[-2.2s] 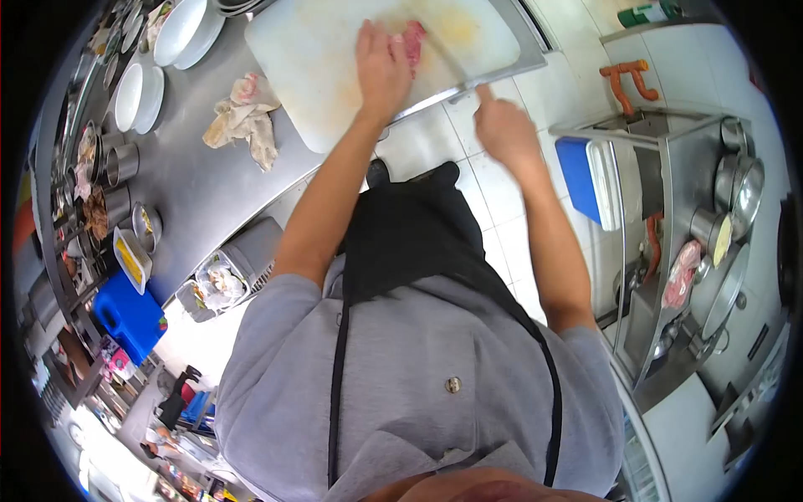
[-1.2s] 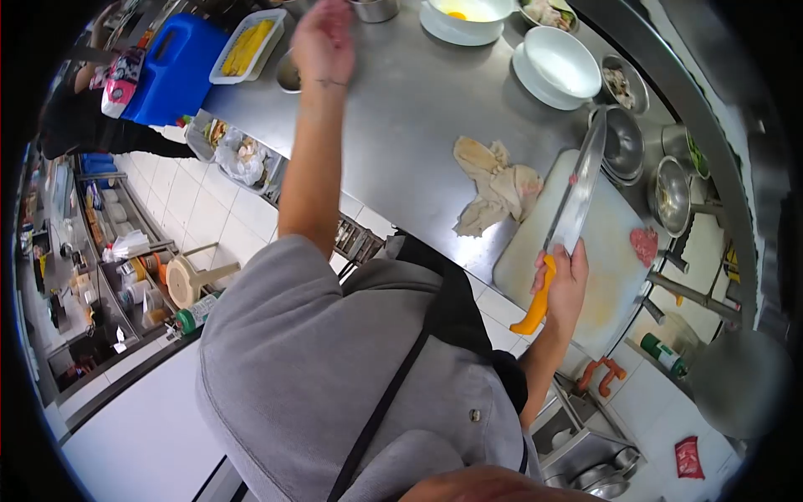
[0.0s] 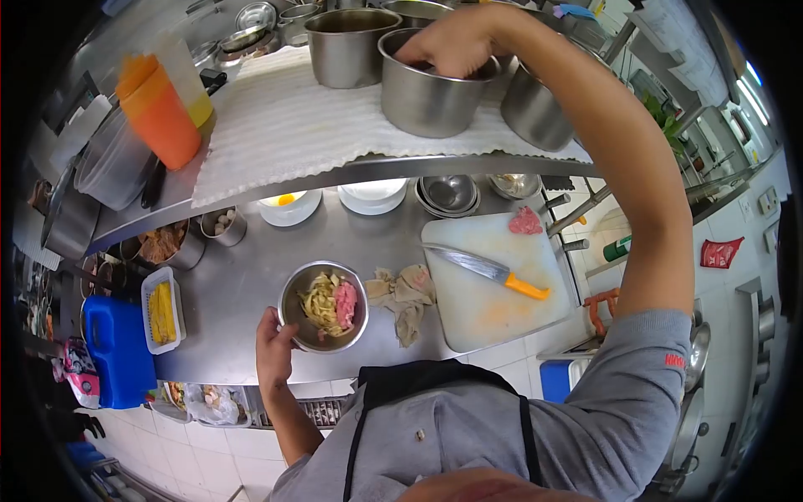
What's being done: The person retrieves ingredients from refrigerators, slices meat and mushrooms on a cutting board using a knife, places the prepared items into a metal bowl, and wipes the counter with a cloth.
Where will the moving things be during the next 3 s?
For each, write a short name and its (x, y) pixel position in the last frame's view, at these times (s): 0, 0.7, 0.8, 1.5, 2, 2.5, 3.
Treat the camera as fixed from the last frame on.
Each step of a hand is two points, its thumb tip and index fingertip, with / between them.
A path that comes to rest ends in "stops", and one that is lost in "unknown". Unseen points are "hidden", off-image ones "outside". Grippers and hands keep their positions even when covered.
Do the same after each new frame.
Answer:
small metal bowl of ingredients: (322, 306) (337, 309) (340, 307) (350, 300) (349, 297) (384, 265) (420, 268)
left hand: (293, 324)/(289, 320) (309, 323)/(302, 319) (312, 321)/(305, 318) (321, 311)/(314, 308) (324, 306)/(317, 300) (338, 267)/(340, 257) (375, 270)/(370, 263)
right hand: (434, 86)/(412, 79) (409, 17)/(401, 12) (410, 19)/(402, 15) (410, 15)/(415, 14) (402, 10)/(411, 12) outside outside

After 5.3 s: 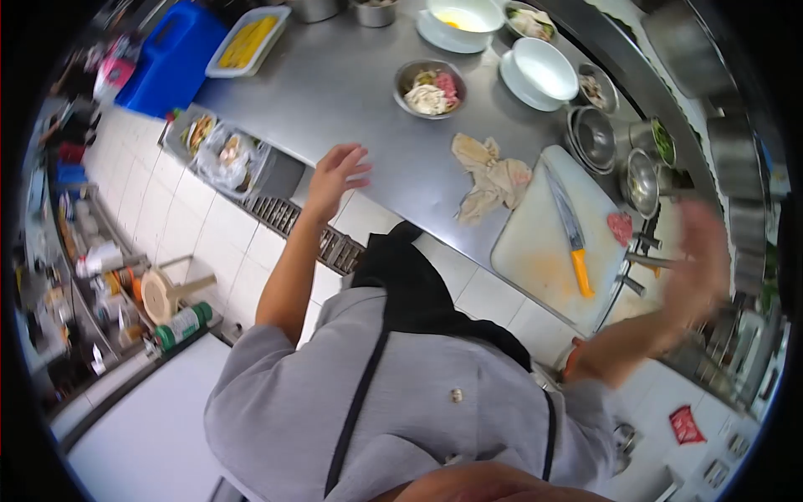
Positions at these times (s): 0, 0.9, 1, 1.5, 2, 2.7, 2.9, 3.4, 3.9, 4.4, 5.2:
dark brown mushrooms: hidden hidden hidden hidden (188, 17) (232, 12) (228, 11) (230, 14) (232, 11) (230, 10) (171, 97)
left hand: (356, 152)/(360, 152) (148, 259)/(150, 260) (139, 256)/(140, 258) (138, 264)/(141, 270) (102, 139)/(104, 140) (111, 125)/(112, 127) (112, 122)/(113, 124) (111, 121)/(113, 123) (111, 124)/(112, 125) (111, 123)/(112, 126) (129, 114)/(128, 120)
right hand: (685, 208)/(689, 190) (182, 219)/(183, 218) (182, 192)/(182, 191) (136, 126)/(135, 127) (148, 90)/(153, 87) (250, 21)/(254, 18) (246, 16)/(250, 14) (243, 22)/(248, 20) (250, 9)/(252, 9) (243, 12)/(243, 12) (121, 125)/(124, 122)

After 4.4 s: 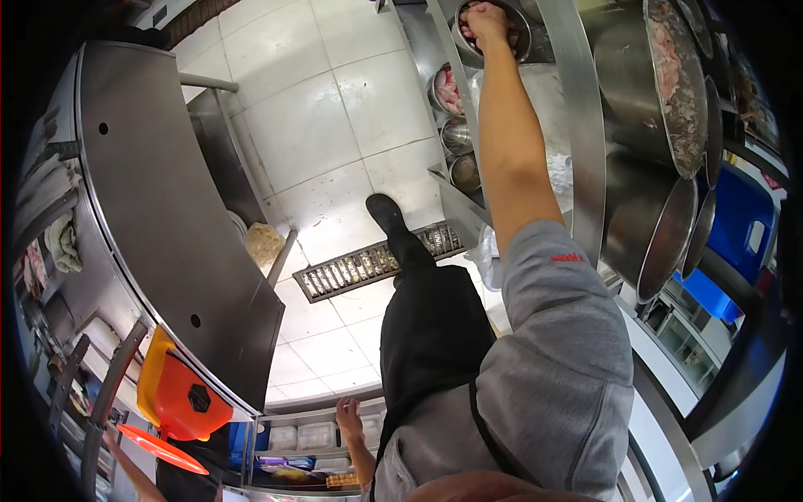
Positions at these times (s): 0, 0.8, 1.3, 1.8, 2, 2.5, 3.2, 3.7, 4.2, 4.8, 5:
kitchen knife with orange handle: hidden hidden (744, 150) (744, 150) (744, 150) (743, 147) (738, 155) (744, 181) stops
dark brown mushrooms: (469, 20) (631, 249) (651, 324) (717, 249) (734, 224) (741, 154) (736, 154) (736, 154) (740, 163) stops
left hand: (352, 400)/(347, 396) (503, 354)/(516, 355) (650, 309)/(651, 311) (716, 244)/(716, 243) (734, 219)/(734, 216) (743, 160)/(744, 154) (742, 168)/(741, 167) (737, 166)/(736, 164) (743, 167)/(743, 166) stops
right hand: (464, 15)/(466, 15) (511, 371)/(505, 367) (652, 320)/(655, 316) (719, 252)/(720, 252) (738, 229)/(738, 229) (742, 153)/(745, 148) (736, 162)/(735, 160) (743, 187)/(742, 178) (748, 194)/(748, 191) (744, 189)/(744, 186) (744, 188)/(744, 186)

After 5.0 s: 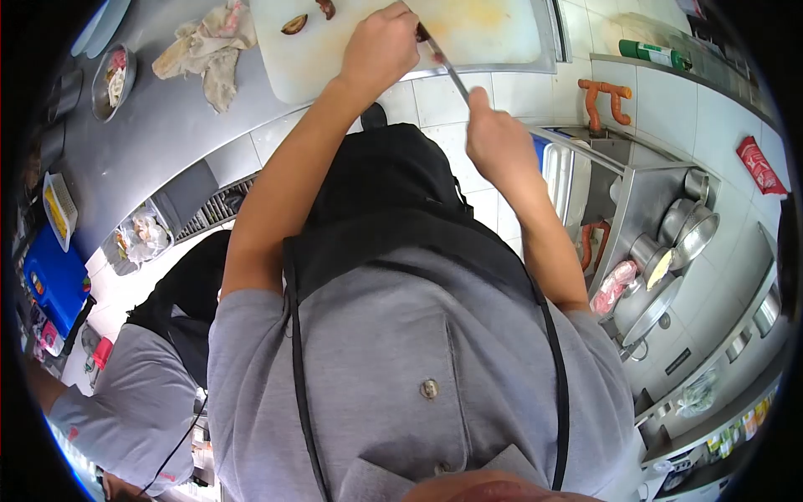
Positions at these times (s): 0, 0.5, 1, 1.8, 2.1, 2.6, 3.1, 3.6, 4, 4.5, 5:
kitchen knife with orange handle: (459, 85) (452, 87) (449, 85) (456, 89) (448, 82) (440, 80) (449, 77) (443, 73) (429, 68) (429, 66) (443, 67)
dark brown mushrooms: (419, 34) (414, 35) (413, 36) (415, 28) (416, 27) (424, 29) (397, 23) (410, 24) stops
left hand: (411, 31)/(416, 26) (409, 35)/(413, 33) (406, 32)/(411, 32) (406, 34)/(408, 31) (405, 35)/(408, 31) outside (393, 18)/(391, 13) (388, 22)/(393, 23) (382, 22)/(384, 26) stops
right hand: (472, 112)/(478, 103) (468, 115)/(473, 104) (474, 121)/(473, 102) (474, 124)/(476, 109) (470, 114)/(473, 100) (453, 108)/(457, 97) (460, 106)/(464, 94) (459, 105)/(462, 93) (450, 101)/(452, 88) (448, 95)/(454, 85) (464, 102)/(463, 87)

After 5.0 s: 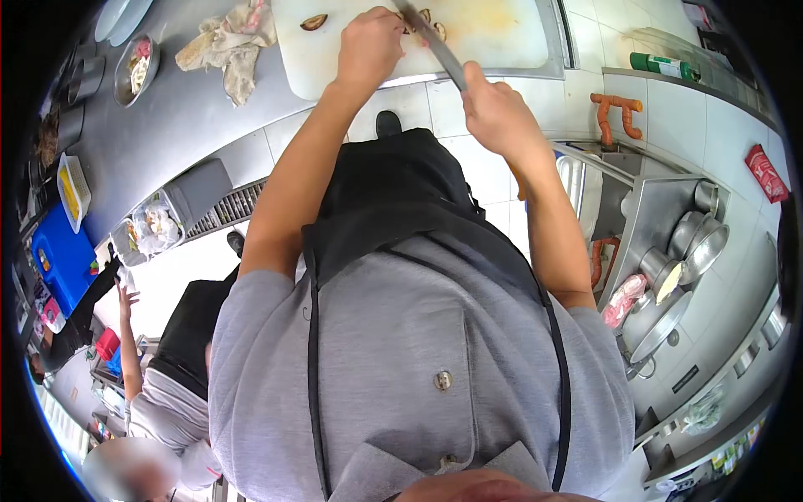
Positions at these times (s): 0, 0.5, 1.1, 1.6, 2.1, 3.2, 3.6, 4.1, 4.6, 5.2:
kitchen knife with orange handle: (453, 68) (443, 68) (456, 74) (442, 70) (426, 71) (429, 70) (430, 77) (420, 66) (440, 58) (481, 74)
dark brown mushrooms: (422, 26) (428, 26) (344, 19) (371, 17) (394, 21) (401, 23) (409, 22) (410, 23) (413, 22) (440, 18)
left hand: (399, 28)/(400, 25) (397, 29)/(402, 25) (345, 26)/(342, 16) (371, 16)/(378, 5) (384, 27)/(388, 19) (375, 26)/(380, 29) (378, 31)/(379, 28) (379, 29)/(380, 24) (377, 35)/(378, 26) (465, 3)/outside
right hand: (473, 102)/(472, 88) (458, 98)/(462, 83) (465, 101)/(471, 92) (453, 104)/(459, 93) (441, 104)/(446, 91) (445, 101)/(445, 80) (447, 102)/(449, 84) (438, 96)/(440, 81) (454, 90)/(453, 69) (509, 108)/(507, 82)

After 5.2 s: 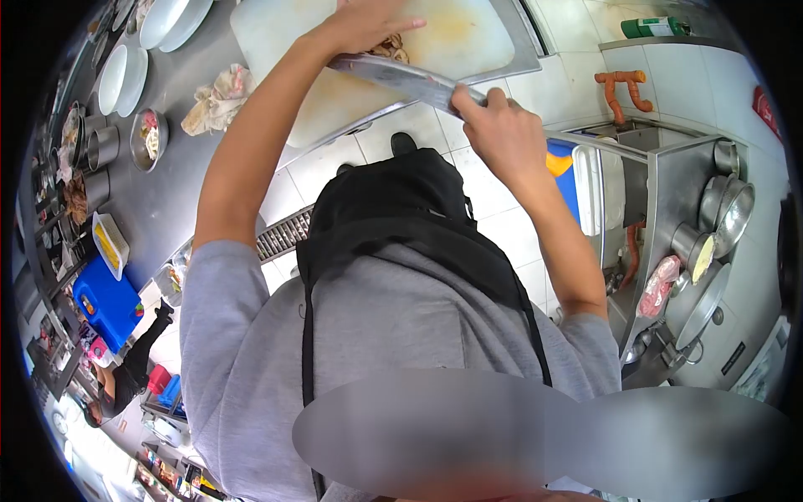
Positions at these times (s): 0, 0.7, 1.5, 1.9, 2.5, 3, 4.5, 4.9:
kitchen knife with orange handle: (439, 92) (387, 115) (186, 114) (348, 20) (400, 12) stops
small metal bowl of ingredients: (148, 139) (148, 139) (148, 139) (137, 146) (103, 74) (89, 84) (89, 84) hidden
stained beige cloth: (218, 102) (218, 102) (218, 102) (218, 102) (216, 112) (278, 95) (245, 109) (249, 145)
dark brown mushrooms: (390, 48) (215, 92) (109, 163) (109, 163) hidden hidden hidden hidden
left hand: (412, 24)/outside (376, 44)/(368, 21) (117, 145)/(116, 142) (133, 165)/(136, 166) (104, 81)/(110, 79) (113, 98)/(112, 88) (247, 126)/(229, 111) (223, 109)/(208, 114)
right hand: (478, 116)/(467, 92) (367, 115)/(362, 118) (172, 139)/(182, 138) (354, 42)/(338, 16) (234, 131)/(219, 111) (365, 82)/(375, 75) (506, 128)/(502, 118) (635, 91)/(629, 77)

